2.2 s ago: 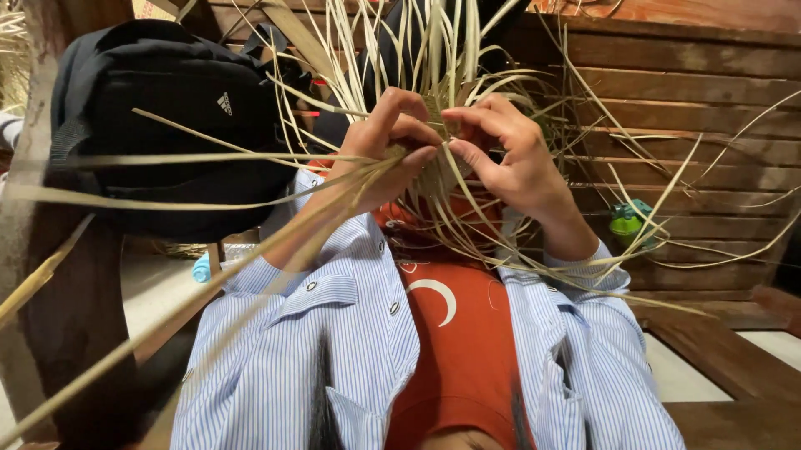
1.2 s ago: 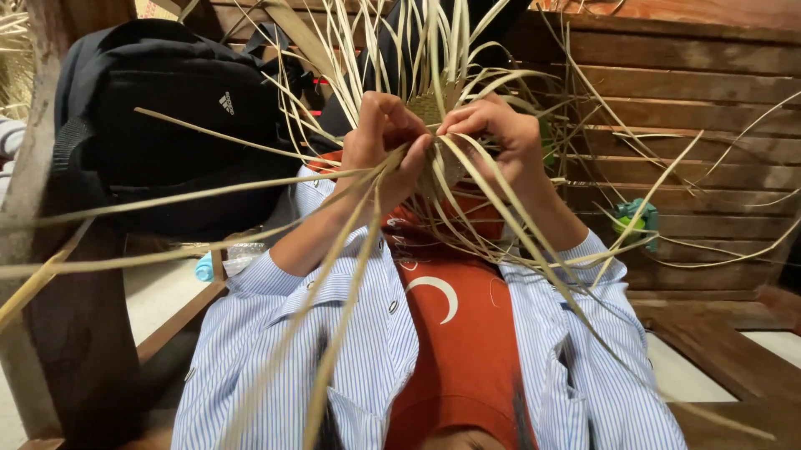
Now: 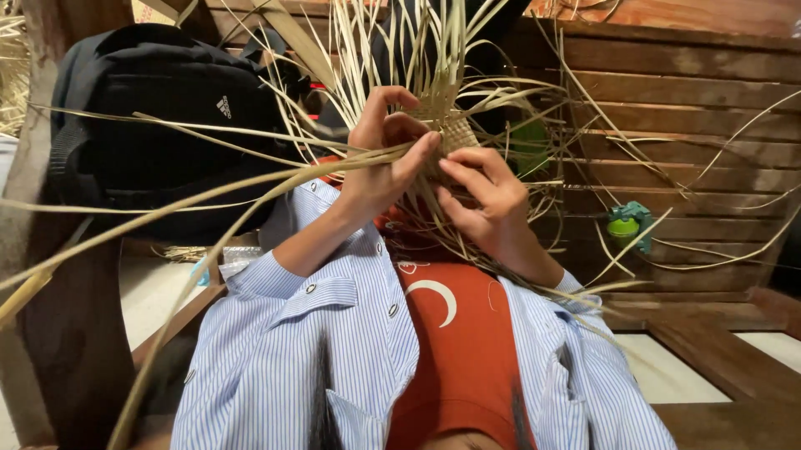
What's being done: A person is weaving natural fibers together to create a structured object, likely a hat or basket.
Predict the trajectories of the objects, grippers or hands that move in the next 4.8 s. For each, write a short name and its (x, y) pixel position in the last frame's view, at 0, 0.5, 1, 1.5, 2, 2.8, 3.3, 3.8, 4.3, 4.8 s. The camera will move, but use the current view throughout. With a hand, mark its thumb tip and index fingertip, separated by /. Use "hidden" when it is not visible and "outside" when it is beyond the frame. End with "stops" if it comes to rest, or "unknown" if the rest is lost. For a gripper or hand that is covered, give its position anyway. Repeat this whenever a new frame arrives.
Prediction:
partly woven straw basket with loose strands: (444, 138) (438, 138) (442, 138) (432, 137) (428, 130) (430, 124) (432, 128) (439, 136) (433, 140) (441, 141)
left hand: (439, 136)/(416, 113) (429, 137)/(408, 105) (437, 153)/(416, 127) (430, 158)/(424, 145) (429, 149)/(433, 130) (437, 155)/(416, 138) (429, 160)/(420, 154) (427, 141)/(420, 150) (428, 143)/(417, 152) (439, 151)/(424, 144)
right hand: (440, 184)/(444, 161) (527, 219)/(526, 218) (454, 128)/(461, 112) (432, 137)/(441, 126) (414, 161)/(418, 159) (414, 147)/(426, 125) (387, 149)/(389, 139) (436, 127)/(434, 114) (440, 137)/(442, 134) (458, 174)/(447, 178)

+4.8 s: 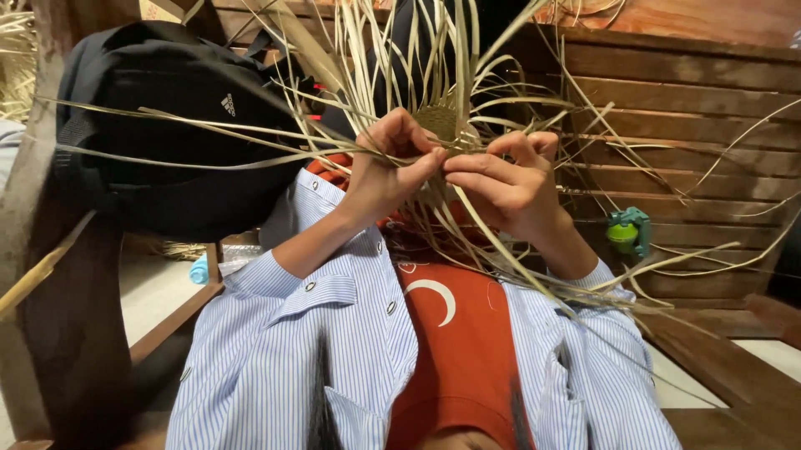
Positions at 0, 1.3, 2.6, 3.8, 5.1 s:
partly woven straw basket with loose strands: (444, 143) (440, 146) (528, 62) (430, 130) (435, 117)
left hand: (442, 152)/(428, 145) (445, 152)/(421, 128) (570, 47)/(555, 44) (438, 122)/(367, 71) (467, 246)/(520, 250)
right hand: (461, 175)/(449, 179) (460, 152)/(467, 151) (544, 51)/(577, 11) (444, 131)/(456, 126) (447, 100)/(463, 99)

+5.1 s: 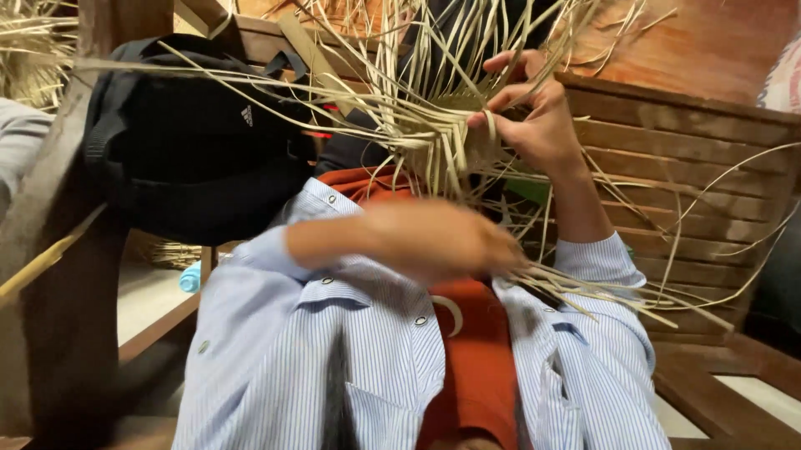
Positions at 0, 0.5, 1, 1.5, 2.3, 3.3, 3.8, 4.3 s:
partly woven straw basket with loose strands: (453, 131) (457, 143) stops
left hand: (475, 255)/(526, 261) (471, 139)/(463, 135) (456, 132)/(463, 135) (457, 140)/(467, 132) (467, 135)/(462, 130) (461, 136)/(450, 143) (457, 129)/(440, 115) (455, 134)/(438, 118)
right hand: (466, 117)/(480, 117) (459, 124)/(464, 125) (614, 55)/(753, 47) (467, 131)/(479, 120) (473, 113)/(482, 104) (456, 155)/(459, 154) (441, 181)/(470, 142) (465, 158)/(463, 147)

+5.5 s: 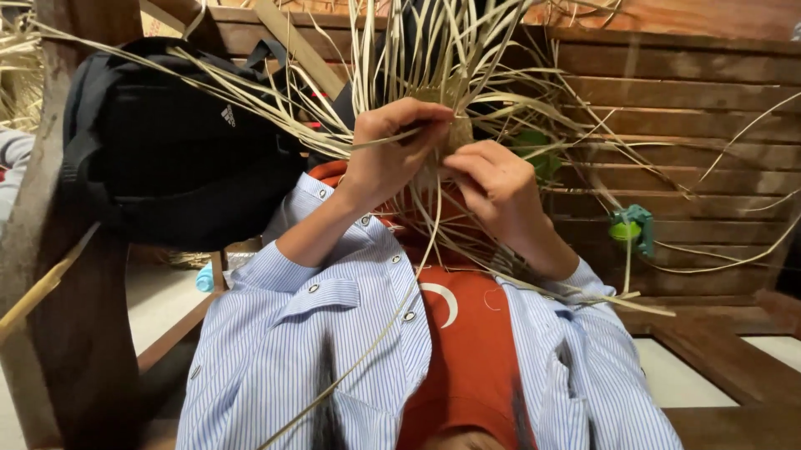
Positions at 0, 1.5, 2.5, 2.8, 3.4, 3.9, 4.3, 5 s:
partly woven straw basket with loose strands: (444, 129) (441, 141) (444, 142) (449, 152) (444, 139) (441, 143) (440, 144) (447, 151)
left hand: (448, 127)/(454, 116) (440, 135)/(431, 136) (447, 140)/(430, 131) (461, 147)/(456, 124) (446, 145)/(452, 144) (449, 141)/(459, 125) (447, 140)/(453, 129) (435, 140)/(435, 117)
right hand: (450, 162)/(442, 162) (438, 129)/(448, 113) (472, 160)/(457, 147) (463, 131)/(462, 122) (464, 161)/(475, 152) (453, 158)/(459, 155) (436, 144)/(441, 137) (440, 131)/(446, 112)

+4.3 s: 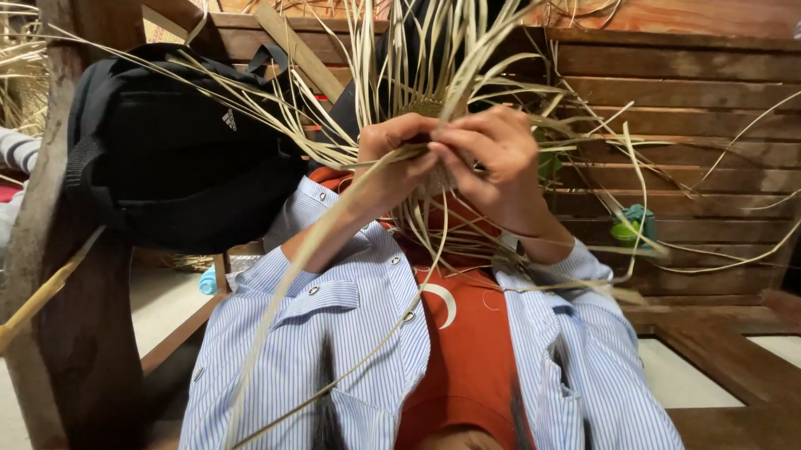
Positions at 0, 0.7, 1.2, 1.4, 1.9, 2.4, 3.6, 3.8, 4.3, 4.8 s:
partly woven straw basket with loose strands: (438, 145) (444, 152) (436, 142) (442, 142) (451, 154) stops
left hand: (444, 141)/(451, 130) (433, 141)/(432, 118) (436, 141)/(434, 114) (445, 143)/(440, 121) (455, 143)/(450, 116) (445, 147)/(446, 133) (456, 153)/(463, 133) (453, 154)/(457, 136) (446, 145)/(442, 135) (451, 142)/(444, 134)
right hand: (433, 145)/(439, 138) (438, 133)/(443, 113) (440, 165)/(438, 162) (441, 161)/(439, 165) (471, 117)/(470, 129) (465, 130)/(478, 126) (460, 144)/(468, 131) (444, 152)/(448, 149) (467, 131)/(457, 125) (450, 129)/(455, 127)

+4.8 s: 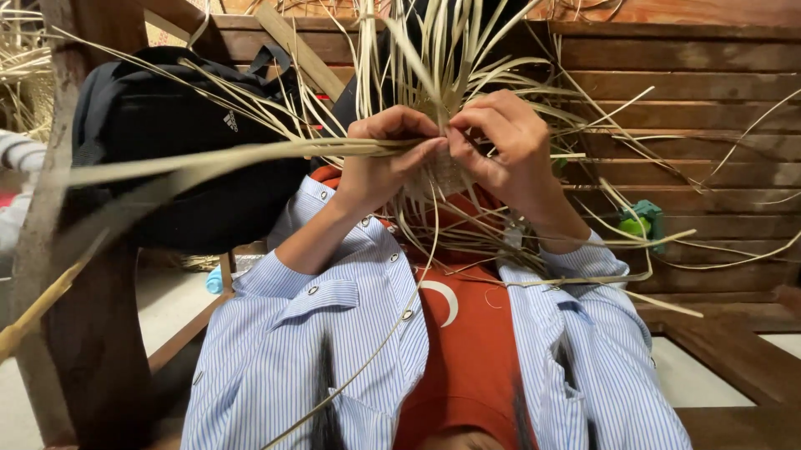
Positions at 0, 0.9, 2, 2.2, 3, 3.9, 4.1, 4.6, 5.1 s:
left hand: (447, 142)/(440, 134) (444, 148)/(440, 142) (425, 149)/(410, 130) (440, 144)/(420, 118) (446, 150)/(432, 121) (439, 142)/(452, 124) (440, 144)/(449, 119) (435, 134)/(437, 129) (435, 140)/(439, 130)
right hand: (446, 129)/(452, 127) (392, 148)/(389, 149) (446, 178)/(437, 163) (449, 178)/(434, 174) (454, 141)/(452, 124) (449, 139)/(460, 131) (444, 128)/(451, 123) (450, 139)/(442, 137) (455, 101)/(446, 97)

